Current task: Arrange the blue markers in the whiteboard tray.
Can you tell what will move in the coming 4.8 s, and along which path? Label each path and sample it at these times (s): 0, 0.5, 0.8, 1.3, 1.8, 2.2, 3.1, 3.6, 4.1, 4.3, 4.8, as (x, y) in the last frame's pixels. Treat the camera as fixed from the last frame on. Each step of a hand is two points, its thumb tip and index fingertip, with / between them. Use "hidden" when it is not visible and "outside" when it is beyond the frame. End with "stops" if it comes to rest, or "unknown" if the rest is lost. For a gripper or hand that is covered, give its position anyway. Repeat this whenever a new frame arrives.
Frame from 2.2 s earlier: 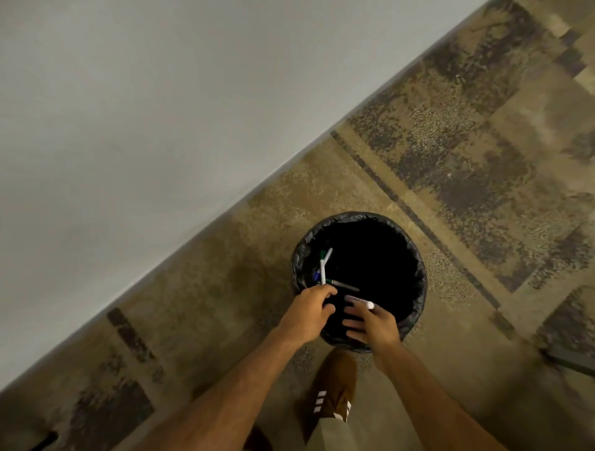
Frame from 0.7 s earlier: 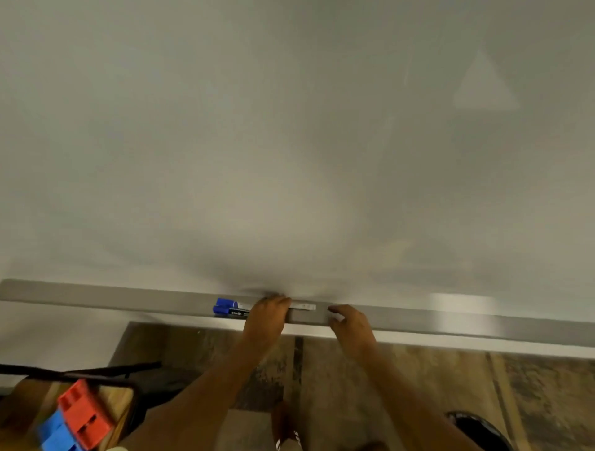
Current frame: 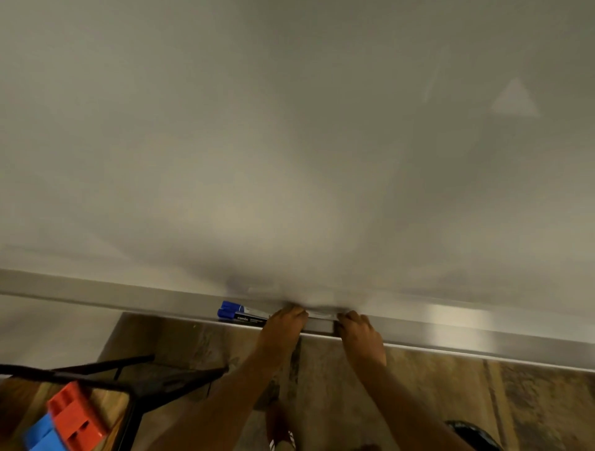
white marker with blue cap: (321, 314) (327, 313) (337, 315) (337, 315) (337, 315) (337, 315) (337, 315) (337, 315) (337, 314) (340, 310) (340, 310)
white marker with blue cap: (246, 310) (236, 307) (248, 310) (291, 318) (336, 322) (334, 325) (329, 320) (333, 321) (336, 321) (341, 318) (341, 318)
black marker with blue cap: (244, 318) (244, 318) (249, 320) (273, 328) (273, 328) (273, 329) (317, 331) (334, 331) (336, 331) (341, 327) (341, 327)
left hand: (305, 326)/(307, 312) (273, 315)/(278, 303) (222, 310)/(222, 303) (264, 325)/(264, 316) (316, 332)/(313, 317) (249, 326)/(247, 313) (293, 332)/(293, 320) (315, 335)/(316, 320) (316, 335)/(315, 311) (306, 337)/(300, 314) (162, 435)/(149, 408)
right hand: (340, 326)/(338, 319) (335, 330)/(333, 320) (283, 342)/(277, 318) (312, 344)/(313, 326) (353, 348)/(360, 329) (326, 352)/(324, 332) (340, 346)/(335, 318) (349, 345)/(339, 318) (359, 339)/(363, 318) (354, 343)/(358, 320) (224, 390)/(217, 362)

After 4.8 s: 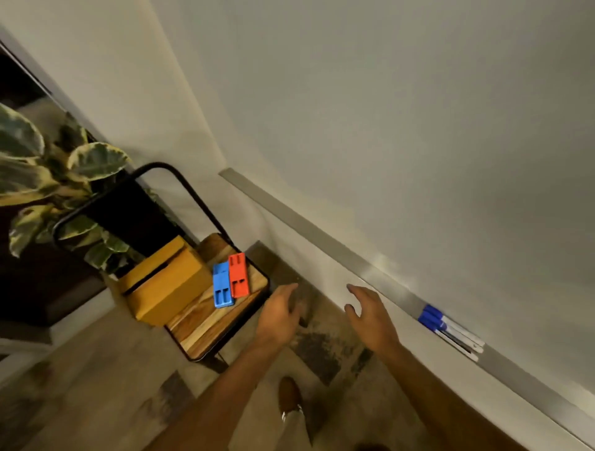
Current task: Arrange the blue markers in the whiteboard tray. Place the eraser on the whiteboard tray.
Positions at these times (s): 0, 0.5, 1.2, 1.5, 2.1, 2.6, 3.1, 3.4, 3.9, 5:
blue eraser: (222, 285) (222, 285) (225, 274) (227, 272) (317, 252) (351, 264) (353, 266) (350, 264) (351, 265) (370, 254)
red eraser: (239, 275) (239, 275) (240, 261) (244, 259) (349, 261) (385, 279) (386, 279) (389, 280) (390, 280) (341, 277)
left hand: (299, 305)/(297, 285) (211, 291)/(207, 284) (233, 275)/(212, 266) (233, 275)/(216, 261) (299, 262)/(306, 238) (331, 261)/(351, 247) (334, 263)/(353, 253) (335, 263)/(353, 254) (329, 274)/(350, 260) (160, 289)/(151, 274)
right hand: (346, 305)/(348, 286) (246, 285)/(254, 275) (235, 271)/(247, 258) (239, 271)/(249, 257) (349, 280)/(362, 254) (395, 305)/(394, 280) (393, 299)/(391, 278) (389, 298)/(388, 280) (389, 298)/(389, 281) (181, 271)/(176, 259)

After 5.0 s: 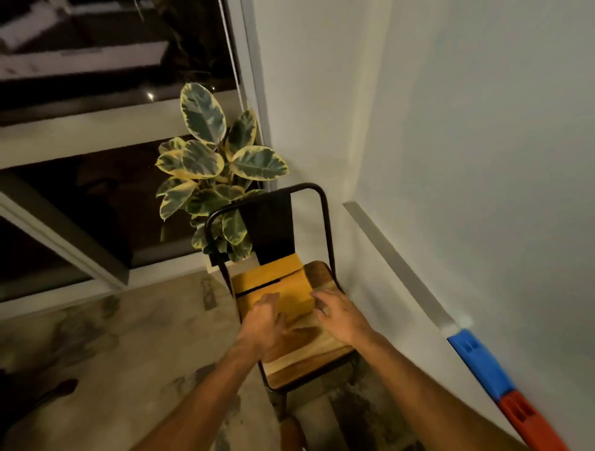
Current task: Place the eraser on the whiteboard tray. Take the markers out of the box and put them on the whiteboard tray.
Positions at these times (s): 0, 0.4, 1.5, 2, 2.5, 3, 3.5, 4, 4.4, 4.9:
yellow cardboard box: (274, 290) (272, 289) (272, 295) (274, 291) (287, 288) (287, 296) stops
white marker with red cap: hidden hidden hidden hidden (286, 282) (286, 282) (286, 286) (297, 275) (374, 295) outside
red-capped marker with black label: hidden hidden (272, 276) (272, 276) (272, 276) (279, 278) (282, 278) (292, 263) (360, 274) outside
red-capped marker with black label: hidden hidden (272, 281) (272, 281) (272, 281) (280, 281) (280, 280) (286, 265) (355, 277) outside
left hand: (284, 313)/(277, 293) (281, 307)/(268, 286) (267, 300)/(255, 276) (271, 303)/(257, 274) (275, 301)/(270, 279) (272, 293)/(270, 284) (270, 300)/(270, 285) (281, 282)/(286, 273) (345, 287)/(345, 290) outside
right hand: (316, 308)/(311, 291) (279, 295)/(273, 281) (280, 287)/(280, 282) (282, 289)/(276, 283) (307, 272)/(308, 271) (298, 288)/(291, 284) (301, 282)/(295, 283) (319, 273)/(312, 267) (390, 296)/(390, 295) outside

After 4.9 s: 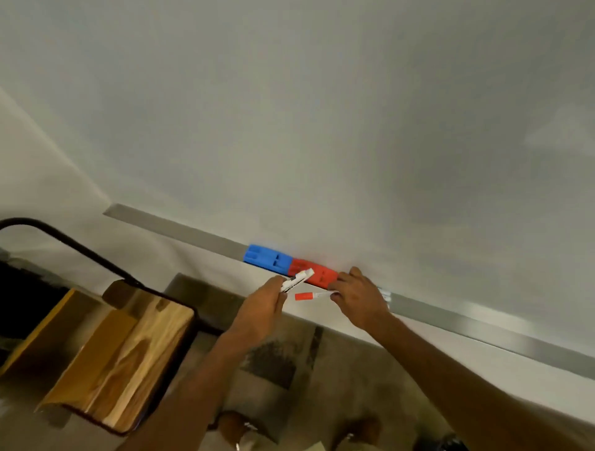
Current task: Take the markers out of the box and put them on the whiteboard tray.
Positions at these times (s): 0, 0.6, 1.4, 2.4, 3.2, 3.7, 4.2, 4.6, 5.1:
white marker with red cap: (315, 295) (418, 304) (396, 300) (401, 303) stops
red-capped marker with black label: (298, 276) (396, 302) (386, 323) (421, 310) (409, 307) (417, 303) stops
red-capped marker with black label: (293, 283) (400, 303) (394, 318) (412, 297) (413, 302) (425, 301) (430, 308) (419, 309) (415, 307)
left hand: (287, 295)/(290, 289) (379, 317)/(377, 298) (366, 325)/(368, 315) (387, 305)/(390, 294) (387, 311)/(387, 306) (394, 305)/(401, 296) (386, 306)/(388, 296) (373, 306)/(375, 293) (363, 305)/(369, 296)
right hand: (332, 293)/(330, 288) (431, 319)/(430, 309) (409, 322)/(412, 298) (451, 320)/(445, 313) (436, 312)/(431, 310) (433, 311)/(431, 307) (449, 322)/(446, 318) (436, 322)/(433, 318) (425, 315)/(426, 304)

